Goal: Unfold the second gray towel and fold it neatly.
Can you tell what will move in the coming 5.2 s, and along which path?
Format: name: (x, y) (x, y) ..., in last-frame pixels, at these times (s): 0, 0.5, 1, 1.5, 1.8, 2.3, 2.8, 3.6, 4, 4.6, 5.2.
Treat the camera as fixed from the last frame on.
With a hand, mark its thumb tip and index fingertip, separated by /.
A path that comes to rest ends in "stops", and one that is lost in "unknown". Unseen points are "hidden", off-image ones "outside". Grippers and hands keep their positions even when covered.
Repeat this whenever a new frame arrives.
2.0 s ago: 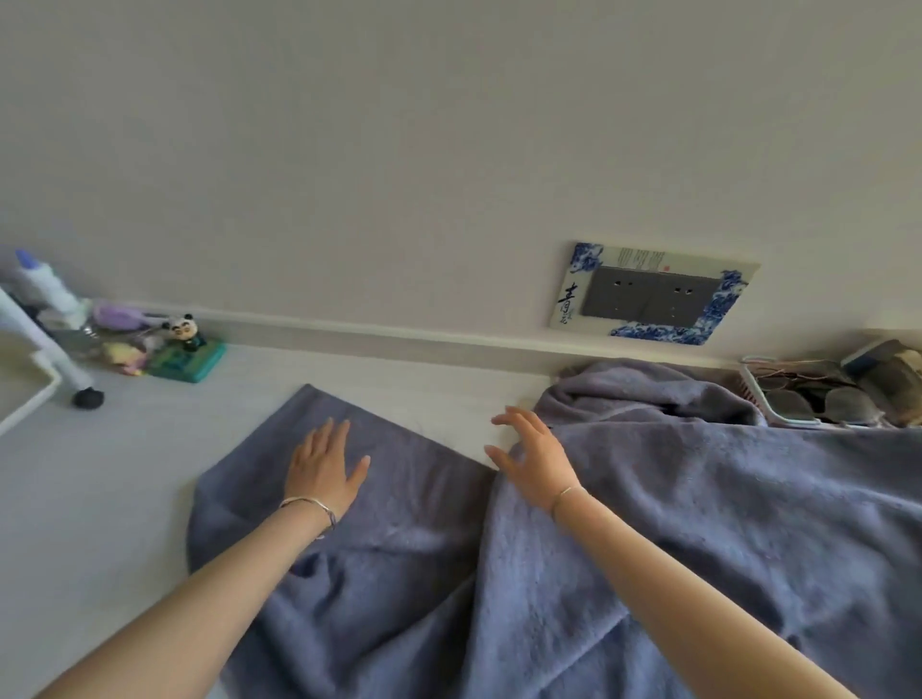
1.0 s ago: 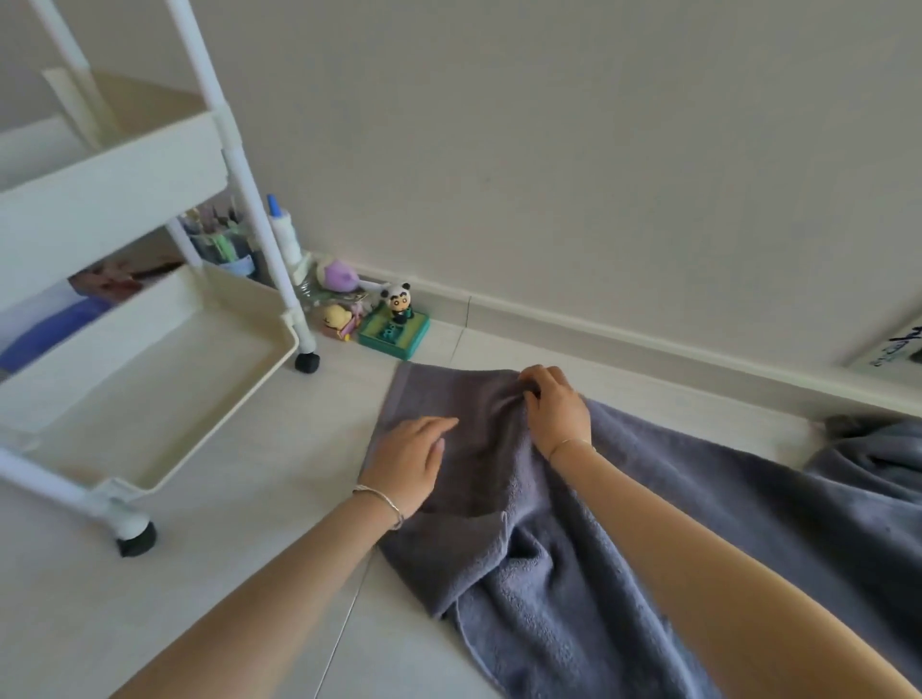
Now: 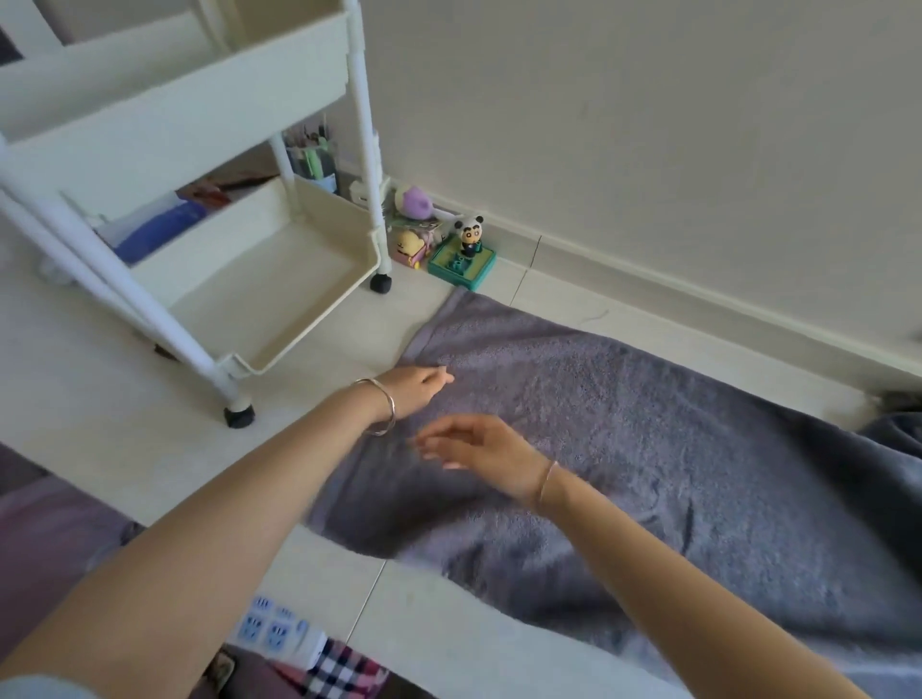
gray towel: (792, 533) (824, 555) (757, 577) (806, 624) (840, 641) (865, 662) outside outside (839, 646) (736, 588) (756, 609)
left hand: (446, 369)/(454, 374) (459, 416)/(449, 379) (653, 547)/(632, 492) (769, 629)/(724, 565) outside/(849, 653) outside outside outside (813, 611)/(785, 603) (807, 653)/(774, 678) (852, 660)/(848, 644)
right hand: (429, 449)/(415, 446) (542, 476)/(542, 433) (819, 601)/(829, 561) outside outside outside outside outside outside/(921, 594) (896, 588)/(903, 534) outside

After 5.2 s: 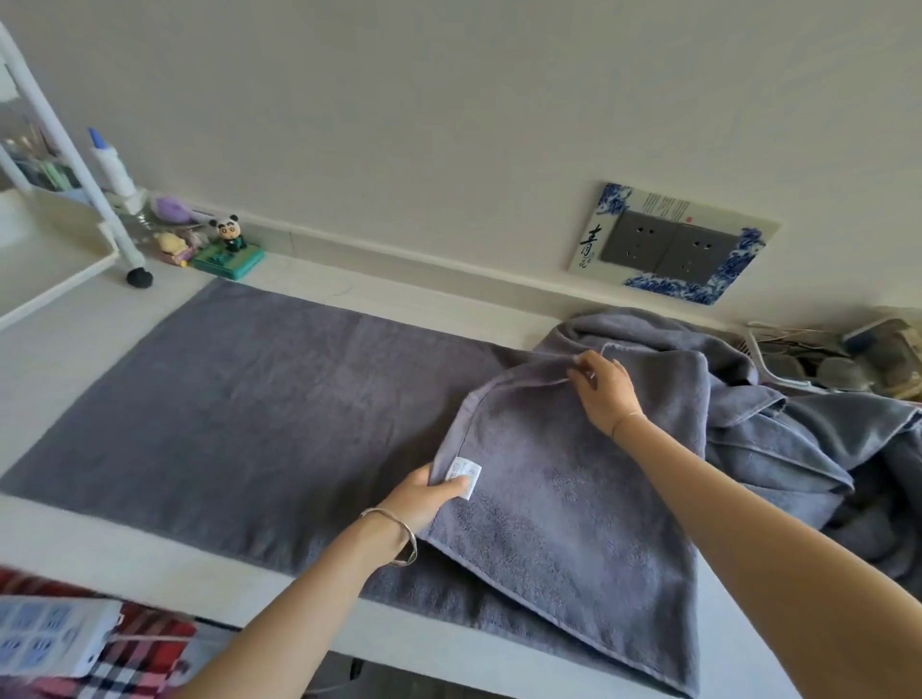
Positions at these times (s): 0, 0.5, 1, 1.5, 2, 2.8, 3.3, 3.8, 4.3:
gray towel: (425, 468) (338, 446) (208, 391) (215, 374) (226, 386) (230, 390) (259, 418) (311, 435) (334, 444)
left hand: (470, 477)/(471, 469) (338, 349)/(350, 341) (62, 310)/(113, 307) (61, 361)/(94, 360) (66, 388)/(66, 383) (33, 418)/outside (137, 388)/(149, 356) (256, 395)/(255, 382) (290, 362)/(290, 336)
right hand: (570, 373)/(571, 372) (407, 228)/(409, 240) (199, 198)/(202, 207) (211, 251)/(214, 254) (204, 275)/(217, 272) (90, 418)/(114, 411) (227, 353)/(237, 347) (364, 361)/(362, 362) (438, 355)/(448, 361)

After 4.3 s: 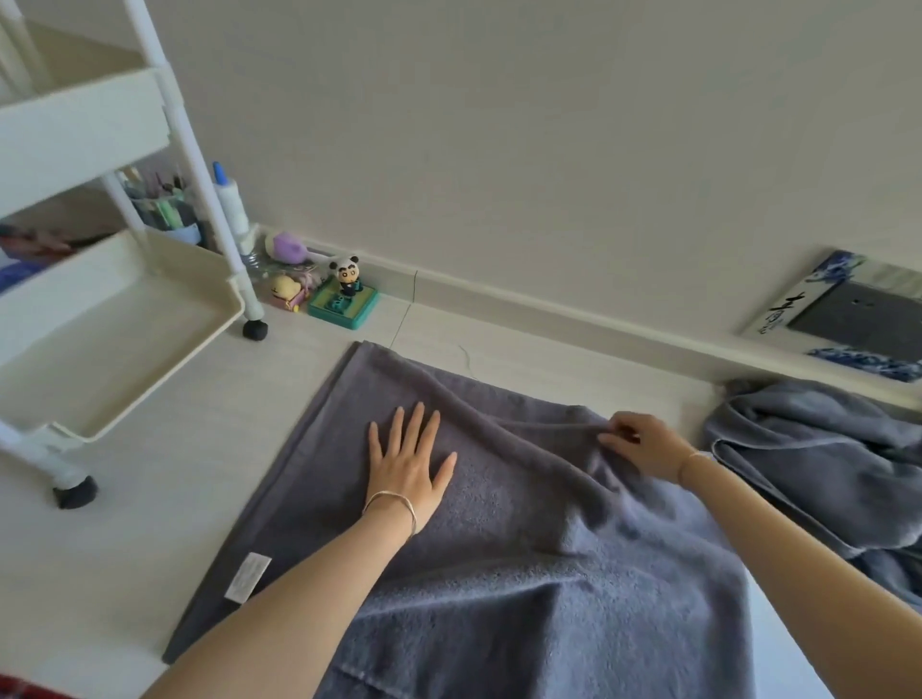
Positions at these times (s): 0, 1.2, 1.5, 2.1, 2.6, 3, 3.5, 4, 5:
gray towel: (497, 548) (464, 520) (457, 507) (451, 500) (457, 511) (463, 507) (462, 492) (458, 508) (486, 557)
left hand: (451, 452)/(433, 408) (334, 401)/(322, 406) (320, 390)/(316, 382) (317, 410)/(304, 405) (304, 404)/(294, 419) (322, 376)/(319, 376) (342, 355)/(335, 366) (323, 356)/(317, 364) (214, 582)/(199, 566)
right hand: (602, 437)/(617, 446) (410, 379)/(418, 362) (402, 352)/(405, 345) (387, 367)/(396, 363) (369, 392)/(373, 366) (386, 388)/(393, 365) (401, 351)/(408, 351) (402, 367)/(404, 351) (370, 654)/(365, 645)

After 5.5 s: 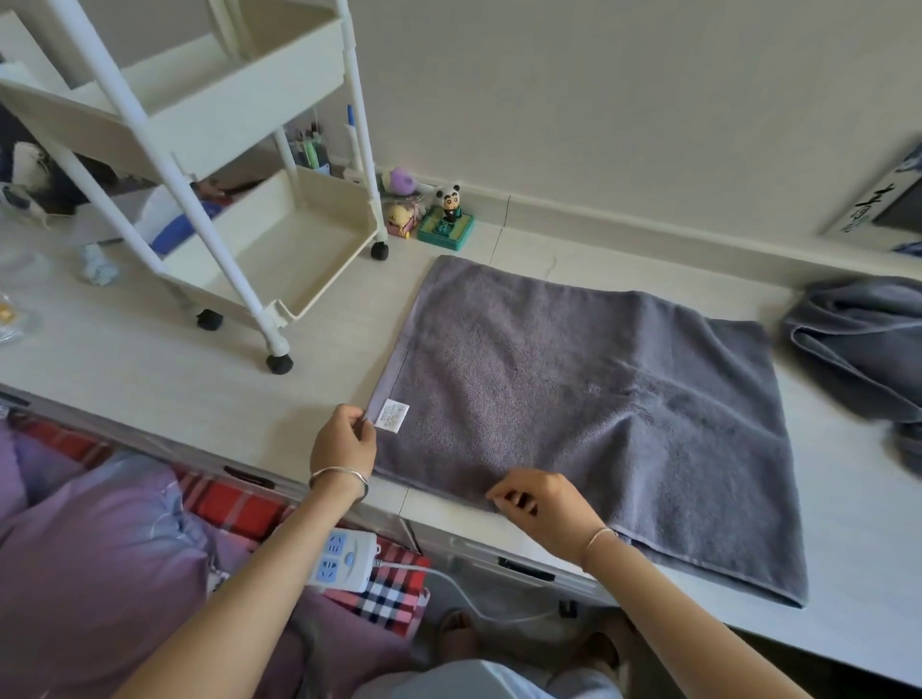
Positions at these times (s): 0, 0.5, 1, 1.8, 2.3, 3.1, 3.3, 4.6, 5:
gray towel: (591, 411) (576, 402) (559, 403) (587, 407) (579, 411) (571, 411) (576, 411) (564, 410) (564, 413)
left hand: (367, 422)/(359, 416) (566, 411)/(555, 380) (650, 396)/(641, 356) (663, 402)/(639, 357) (668, 352)/(632, 344) (643, 342)/(616, 305) (644, 340)/(617, 303) (628, 454)/(611, 417) (629, 503)/(607, 443)
right hand: (500, 499)/(491, 498) (658, 433)/(671, 414) (749, 415)/(788, 417) (773, 383)/(750, 389) (794, 389)/(813, 378) (728, 347)/(749, 341) (729, 321)/(763, 321) (732, 485)/(753, 454) (655, 477)/(659, 441)

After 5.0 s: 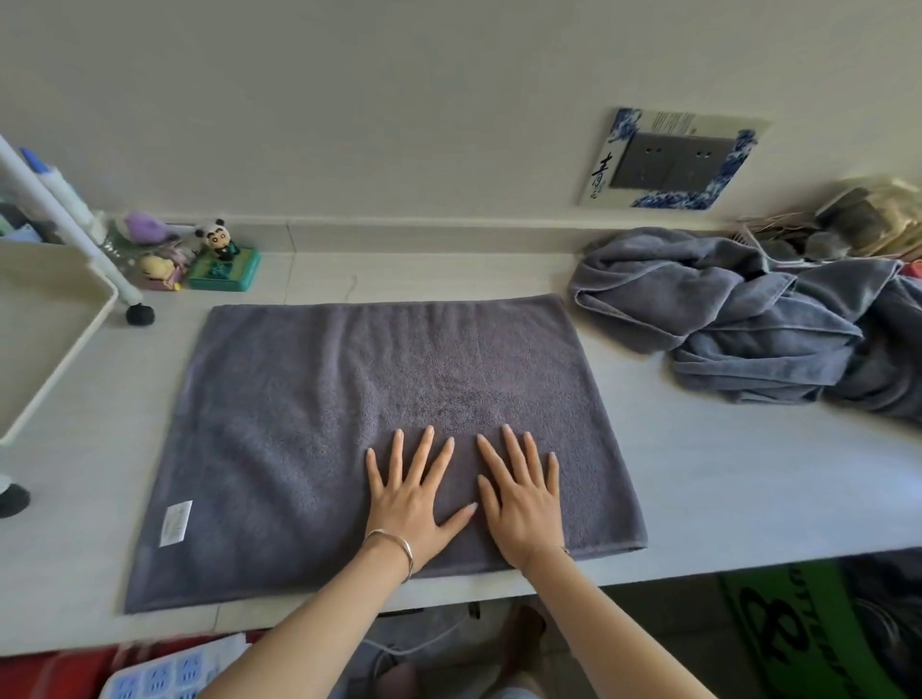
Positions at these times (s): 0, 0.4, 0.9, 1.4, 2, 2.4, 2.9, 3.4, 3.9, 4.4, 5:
gray towel: (389, 440) (388, 439) (373, 442) (311, 442) (414, 451) (424, 450) (419, 420) (435, 453) (436, 426) (434, 424) (438, 417)
left hand: (469, 508)/(442, 452) (449, 484)/(431, 452) (330, 444)/(311, 412) (262, 409)/(281, 414) (411, 432)/(406, 403) (405, 420)/(393, 416) (374, 325)/(362, 306) (386, 388)/(373, 358) (382, 331)/(376, 332) (358, 353)/(334, 339) (335, 381)/(331, 379)
right hand: (484, 475)/(484, 435) (549, 463)/(594, 427) (542, 399)/(532, 388) (380, 398)/(378, 386) (453, 493)/(453, 490) (501, 408)/(509, 379) (485, 312)/(494, 300) (503, 384)/(513, 355) (515, 342)/(518, 336) (517, 348)/(538, 326) (543, 350)/(538, 353)

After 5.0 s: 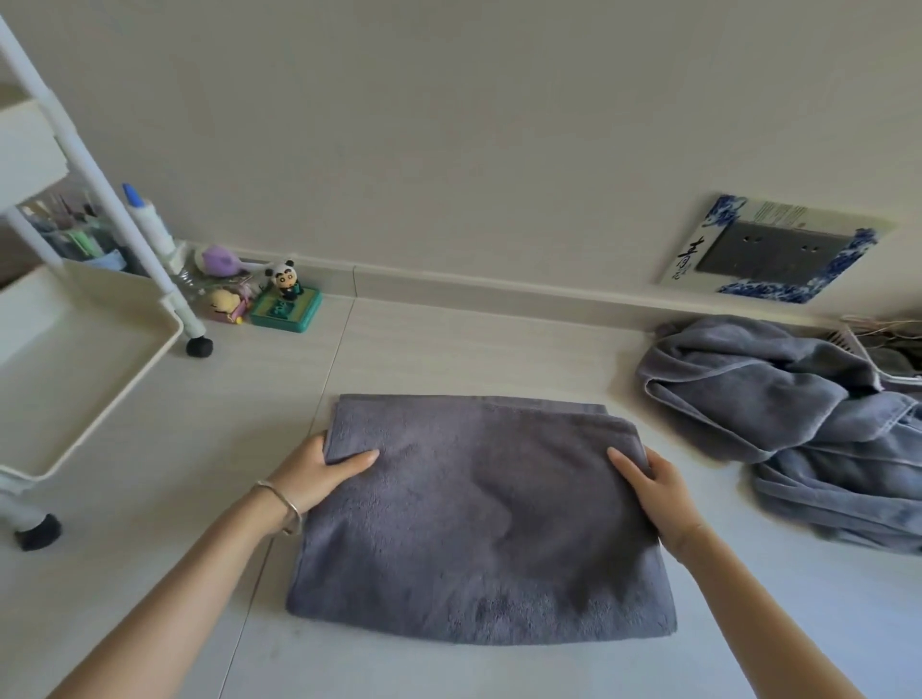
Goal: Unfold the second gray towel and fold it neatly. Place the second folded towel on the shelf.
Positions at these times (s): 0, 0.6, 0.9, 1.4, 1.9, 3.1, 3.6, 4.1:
gray towel: (483, 512) (482, 501) (478, 499) (474, 506) (480, 506) (393, 496) (388, 507) (391, 507)
left hand: (378, 454)/(375, 450) (372, 453)/(346, 433) (457, 509)/(446, 474) (412, 489)/(371, 465) (467, 559)/(446, 515) (302, 457)/(343, 457) (369, 478)/(374, 420) (353, 487)/(355, 418)
right hand: (609, 450)/(602, 451) (609, 458)/(623, 450) (479, 490)/(481, 450) (580, 512)/(607, 475) (608, 526)/(622, 529) (319, 516)/(344, 471) (394, 481)/(416, 427) (436, 456)/(462, 459)

